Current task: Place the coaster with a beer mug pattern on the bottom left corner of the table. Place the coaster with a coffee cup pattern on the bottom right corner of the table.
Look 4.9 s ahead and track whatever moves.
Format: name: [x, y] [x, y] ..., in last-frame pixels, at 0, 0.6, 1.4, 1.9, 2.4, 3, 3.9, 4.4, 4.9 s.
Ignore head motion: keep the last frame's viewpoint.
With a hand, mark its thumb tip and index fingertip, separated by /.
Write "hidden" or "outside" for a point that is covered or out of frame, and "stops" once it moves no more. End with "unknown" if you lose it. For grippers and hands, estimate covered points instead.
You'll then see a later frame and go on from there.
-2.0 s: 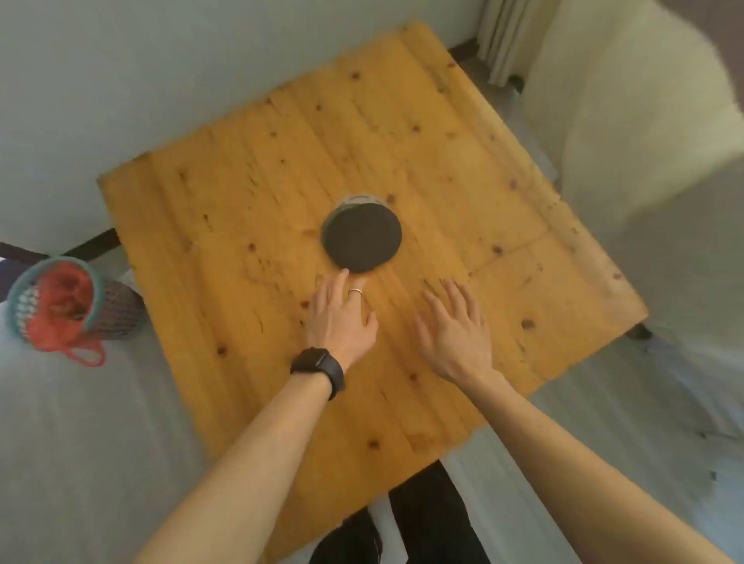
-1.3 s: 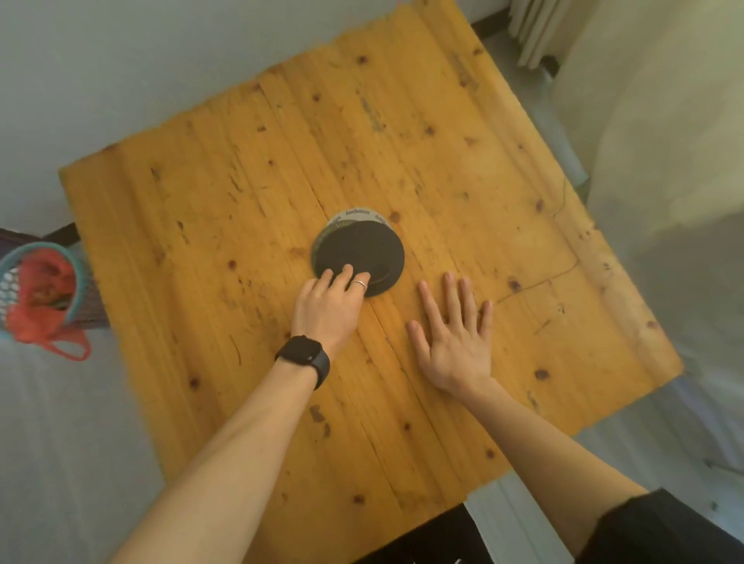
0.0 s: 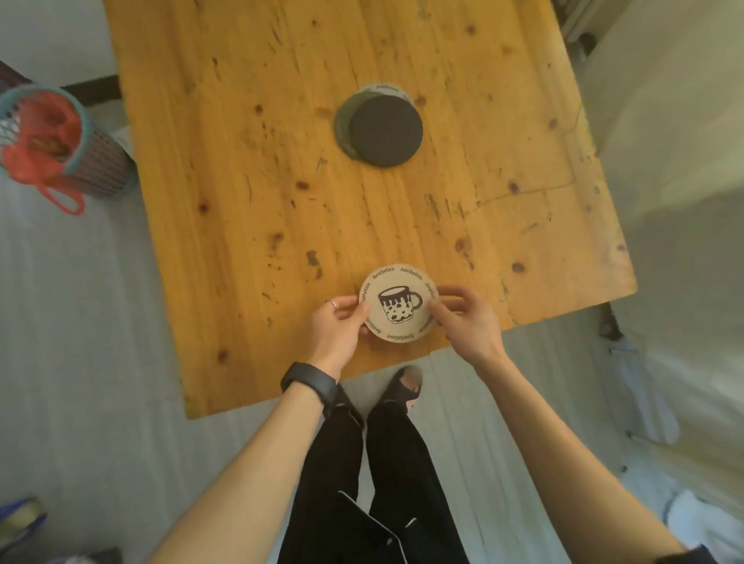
cream beer mug coaster: [399, 303] [412, 297] stops
brown coffee cup coaster: [386, 130] [386, 130] [386, 130] [386, 130] [389, 127] [518, 123] outside outside [642, 38]
left hand: [366, 303]/[361, 300] [379, 293]/[376, 295] [387, 302]/[379, 280] [391, 226]/[373, 187] [396, 164]/[386, 130] [483, 100]/[471, 106] outside outside/[740, 71] [617, 66]/[597, 80]
right hand: [432, 296]/[434, 290] [446, 291]/[452, 293] [447, 298]/[441, 286] [449, 257]/[455, 236] [445, 177]/[460, 143] [597, 114]/[573, 134] outside outside outside

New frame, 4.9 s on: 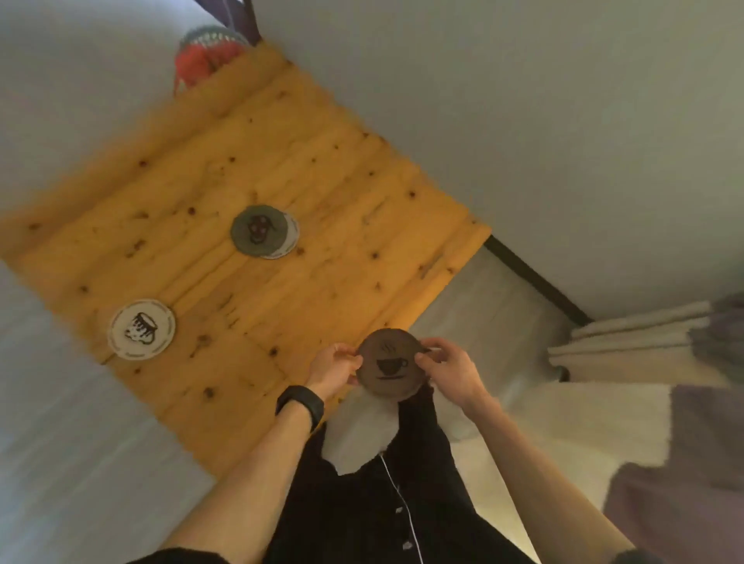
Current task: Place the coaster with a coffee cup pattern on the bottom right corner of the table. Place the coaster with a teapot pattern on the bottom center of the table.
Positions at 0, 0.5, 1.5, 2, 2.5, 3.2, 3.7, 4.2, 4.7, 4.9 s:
brown coffee cup coaster: [391, 364] [388, 324] [357, 314] stops
green dotted teapot coaster: [259, 230] [259, 230] [259, 230] [259, 230] [259, 230] [261, 231] [344, 234] [488, 204] [508, 181] [485, 170]
left hand: [360, 358]/[356, 355] [367, 340]/[361, 340] [332, 324]/[327, 324] [336, 329]/[327, 323] [310, 310]/[285, 295] [266, 270]/[234, 261] [287, 248]/[269, 262] [482, 199]/[467, 200] [509, 181]/[489, 177] [483, 172]/[466, 173]
right hand: [417, 355]/[416, 347] [404, 305]/[394, 298] [372, 296]/[366, 288] [374, 298]/[363, 293] [344, 277]/[339, 269] [265, 234]/[268, 200] [355, 222]/[352, 213] [516, 194]/[511, 188] [529, 167]/[523, 160] [504, 154]/[497, 149]

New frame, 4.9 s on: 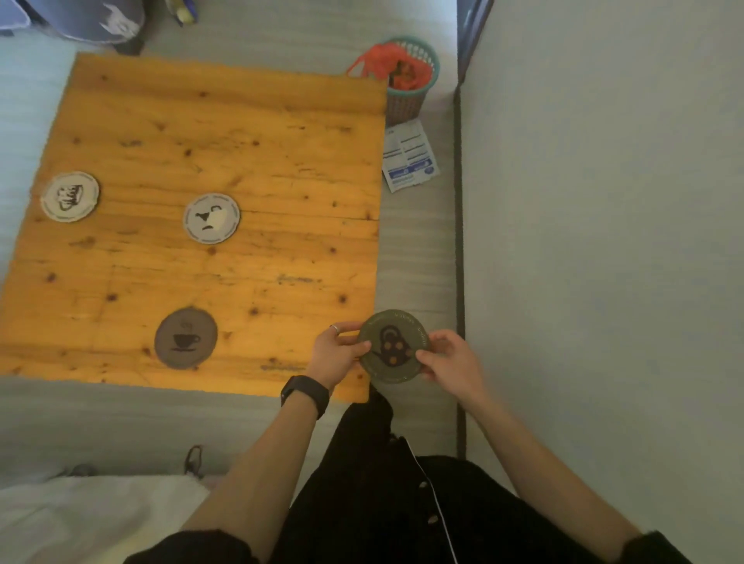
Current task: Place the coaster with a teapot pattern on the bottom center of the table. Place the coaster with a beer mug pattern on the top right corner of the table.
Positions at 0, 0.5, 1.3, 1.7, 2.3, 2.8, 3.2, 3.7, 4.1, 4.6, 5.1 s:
green dotted teapot coaster: [394, 345] [368, 284] [345, 215] [344, 217] stops
light gray teapot coaster: [212, 217] [212, 217] [212, 217] [212, 217] [212, 217] [212, 217] [212, 217] [209, 218] [295, 152] [385, 74] [357, 13]
left hand: [370, 345]/[364, 329] [348, 299]/[337, 283] [340, 236]/[336, 243] [339, 238]/[333, 244] [334, 240]/[328, 243] [310, 238]/[308, 240] [236, 237]/[204, 250] [239, 239]/[206, 253] [245, 199]/[252, 216] [364, 82]/[364, 96] [338, 19]/[338, 30]
right hand: [417, 352]/[422, 340] [386, 262]/[385, 255] [343, 193]/[341, 190] [342, 193]/[339, 192] [337, 195]/[334, 192] [326, 192]/[323, 189] [229, 199]/[229, 185] [222, 207]/[215, 193] [305, 141]/[298, 132] [394, 52]/[389, 53] outside

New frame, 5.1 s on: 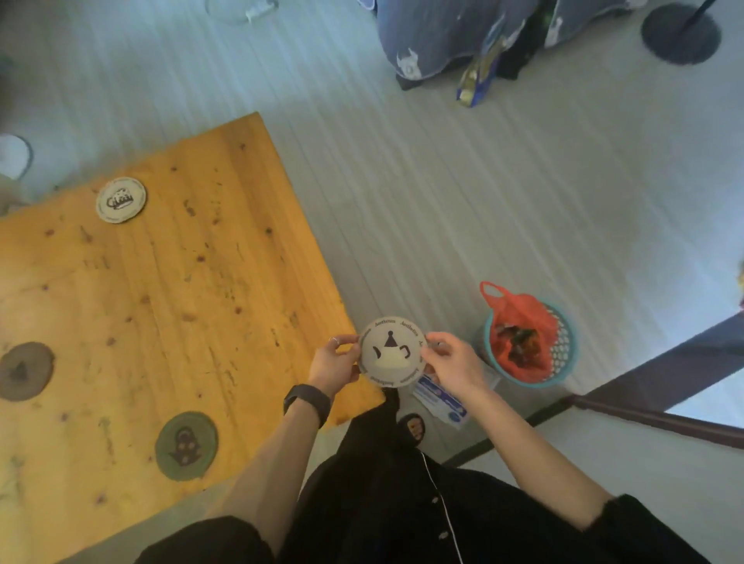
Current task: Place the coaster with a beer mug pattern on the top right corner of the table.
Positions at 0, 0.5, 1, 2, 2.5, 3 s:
light gray teapot coaster: [392, 351] [362, 268] [299, 220] [272, 251] stops
left hand: [360, 341]/[360, 341] [342, 283]/[335, 279] [292, 239]/[285, 245] [277, 270]/[272, 276] [282, 271]/[267, 278] [282, 267]/[263, 281]
right hand: [423, 346]/[424, 335] [379, 250]/[378, 245] [303, 197]/[297, 192] [262, 227]/[259, 228] [267, 232]/[262, 228] [269, 229]/[257, 236]

